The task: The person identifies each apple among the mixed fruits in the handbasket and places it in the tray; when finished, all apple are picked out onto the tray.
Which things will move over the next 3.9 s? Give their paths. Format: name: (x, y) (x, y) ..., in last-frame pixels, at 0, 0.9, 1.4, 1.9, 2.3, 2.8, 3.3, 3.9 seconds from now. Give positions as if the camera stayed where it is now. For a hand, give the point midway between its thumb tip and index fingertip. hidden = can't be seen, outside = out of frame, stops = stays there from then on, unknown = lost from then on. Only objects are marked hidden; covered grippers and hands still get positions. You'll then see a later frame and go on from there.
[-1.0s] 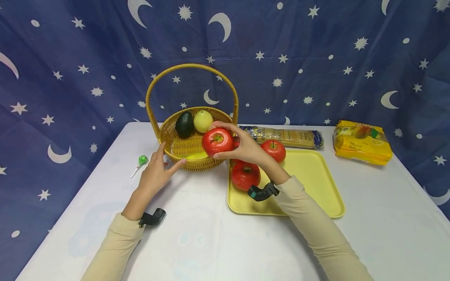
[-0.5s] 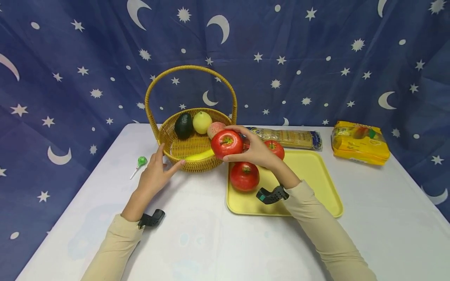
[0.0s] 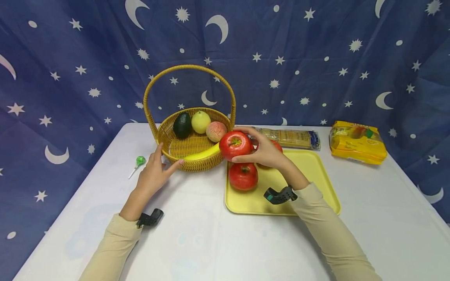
red apple: (235, 146) (258, 151) (269, 153) (275, 159) (277, 163) (277, 168) (276, 179) (276, 179)
right hand: (233, 144) (255, 149) (267, 150) (274, 157) (276, 161) (277, 167) (274, 177) (274, 175)

